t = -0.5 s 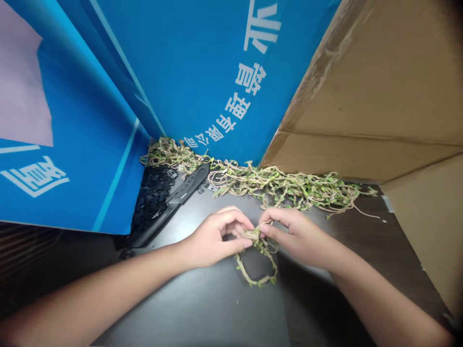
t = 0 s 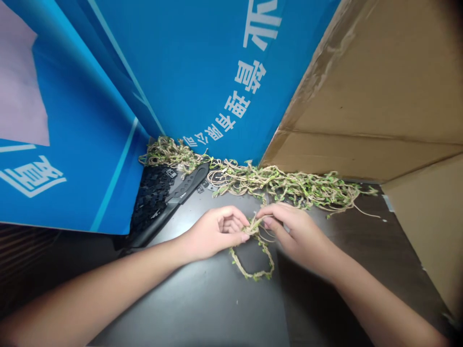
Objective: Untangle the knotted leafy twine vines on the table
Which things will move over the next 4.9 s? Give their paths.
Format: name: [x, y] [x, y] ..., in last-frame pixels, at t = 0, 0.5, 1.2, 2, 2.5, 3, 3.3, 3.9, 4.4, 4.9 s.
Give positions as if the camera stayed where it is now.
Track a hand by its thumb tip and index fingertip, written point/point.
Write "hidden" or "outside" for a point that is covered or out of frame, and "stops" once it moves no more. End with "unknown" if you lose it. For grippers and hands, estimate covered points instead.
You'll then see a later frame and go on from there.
leafy twine vine strand: [256, 237] [255, 236] [251, 234] [251, 240] [250, 238] [247, 235] [248, 235] [249, 234] [241, 222] [246, 228]
left hand: [251, 240]/[246, 227] [249, 237]/[248, 219] [244, 233]/[245, 233] [253, 248]/[244, 247] [250, 241]/[249, 228] [238, 230]/[245, 227] [239, 229]/[241, 229] [247, 240]/[233, 245] [237, 215]/[244, 226] [222, 189]/[221, 207]
right hand: [267, 221]/[257, 220] [264, 226]/[262, 229] [261, 226]/[259, 228] [258, 227]/[259, 232] [259, 236]/[258, 237] [260, 226]/[261, 230] [263, 221]/[263, 229] [264, 222]/[267, 231] [259, 247]/[246, 212] [254, 237]/[249, 208]

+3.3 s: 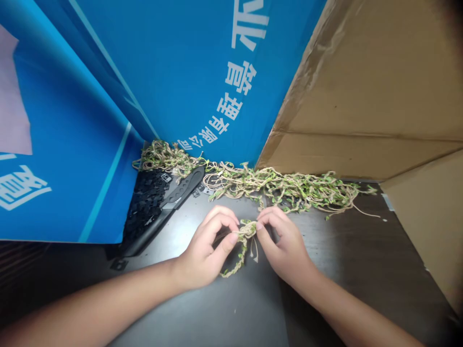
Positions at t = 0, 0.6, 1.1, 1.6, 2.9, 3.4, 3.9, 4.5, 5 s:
leafy twine vine strand: [244, 241] [246, 240] [236, 228] [242, 234] [259, 239] [313, 250] [313, 261] [293, 244] [315, 240]
left hand: [234, 236]/[237, 236] [243, 246]/[229, 252] [231, 221]/[239, 232] [216, 195]/[215, 213] [237, 232]/[234, 237] [206, 203]/[206, 211] [250, 252]/[253, 233] [232, 251]/[231, 255] [210, 241]/[207, 225]
right hand: [259, 225]/[260, 234] [261, 227]/[264, 236] [254, 255]/[241, 217] [251, 244]/[245, 213] [267, 239]/[269, 242] unknown

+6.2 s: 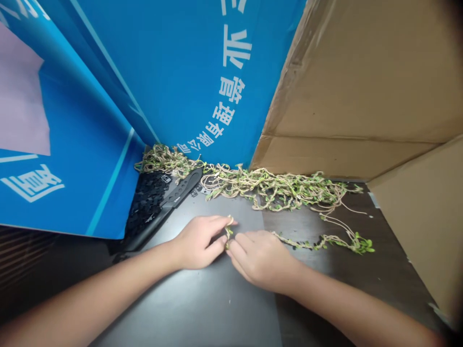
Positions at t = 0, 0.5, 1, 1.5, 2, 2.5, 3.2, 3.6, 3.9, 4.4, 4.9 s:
leafy twine vine strand: [300, 245] [297, 239] [296, 238] [294, 236] stops
left hand: [227, 238]/[239, 226] [231, 235]/[222, 243] [232, 239]/[228, 239] [231, 233]/[232, 230] [229, 236]/[233, 221] [230, 234]/[231, 238] [227, 230]/[228, 232] [230, 230]/[234, 227] [228, 226]/[231, 226] [229, 226]/[230, 226] [236, 231]/[232, 233]
right hand: [233, 251]/[238, 255] [239, 229]/[228, 219] [237, 232]/[239, 235] [238, 229]/[242, 233] [238, 234]/[243, 239] [237, 232]/[242, 240] [236, 232]/[237, 233] [239, 224]/[235, 223] [242, 223]/[234, 219] [238, 229]/[234, 226] [241, 229]/[239, 229]

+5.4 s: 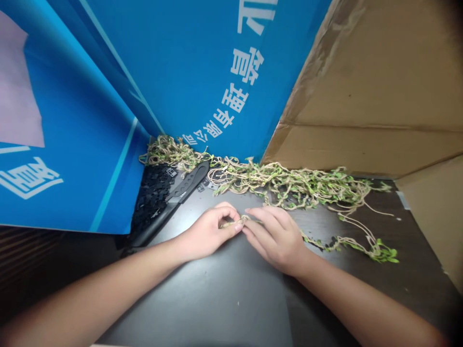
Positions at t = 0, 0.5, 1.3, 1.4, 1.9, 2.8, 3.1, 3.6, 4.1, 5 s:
leafy twine vine strand: [311, 241] [311, 240] [309, 240] [310, 241] [311, 241] [310, 239] [309, 238] [305, 236] [303, 235] [299, 233]
left hand: [245, 226]/[239, 229] [244, 225]/[239, 228] [236, 228]/[237, 226] [237, 229]/[237, 230] [235, 227]/[233, 230] [240, 229]/[238, 231] [237, 229]/[236, 231] stops
right hand: [248, 229]/[246, 223] [249, 228]/[245, 223] [246, 232]/[247, 232] [247, 231]/[247, 232] [246, 227]/[244, 225] [250, 227]/[246, 224] [249, 232]/[251, 232] [247, 235]/[248, 237] [254, 238]/[244, 235] [246, 236]/[242, 235]

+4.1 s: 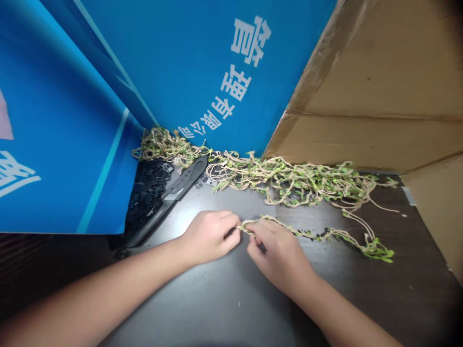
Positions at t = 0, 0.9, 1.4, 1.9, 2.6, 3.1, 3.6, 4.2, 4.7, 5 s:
leafy twine vine strand: [307, 234] [304, 232] [293, 225] [289, 227] [283, 224] [277, 222] [262, 210] [258, 212] [254, 216] [252, 217]
right hand: [255, 236]/[245, 233] [247, 235]/[242, 234] [248, 236]/[244, 234] [247, 239]/[242, 235] [249, 234]/[241, 232] [246, 240]/[243, 235] [254, 240]/[241, 228] [253, 240]/[242, 235] [246, 243]/[244, 240] [253, 243]/[246, 241]

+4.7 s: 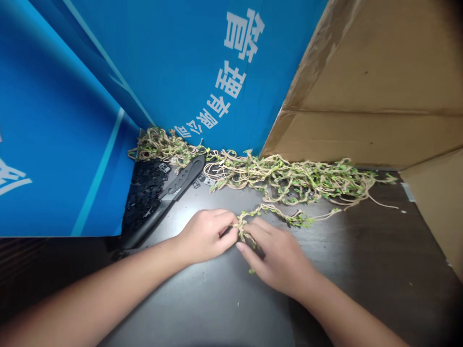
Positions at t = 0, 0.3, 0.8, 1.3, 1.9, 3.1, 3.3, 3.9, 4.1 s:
leafy twine vine strand: [252, 215] [250, 216] [246, 220] [243, 227] [244, 242] [254, 260] [254, 263] [254, 272] [255, 272]
right hand: [245, 243]/[242, 240] [251, 242]/[244, 240] [252, 238]/[241, 237] [242, 243]/[243, 241] [254, 257]/[261, 259] [245, 239]/[243, 240] [250, 239]/[241, 238] [247, 237]/[242, 230] [249, 232]/[243, 232]

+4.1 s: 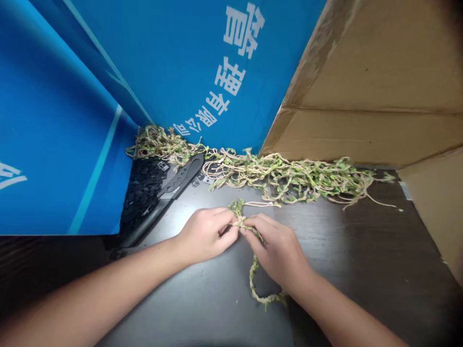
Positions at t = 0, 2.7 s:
leafy twine vine strand: [253, 270] [308, 235]
right hand: [248, 230]/[242, 231] [347, 250]/[340, 235]

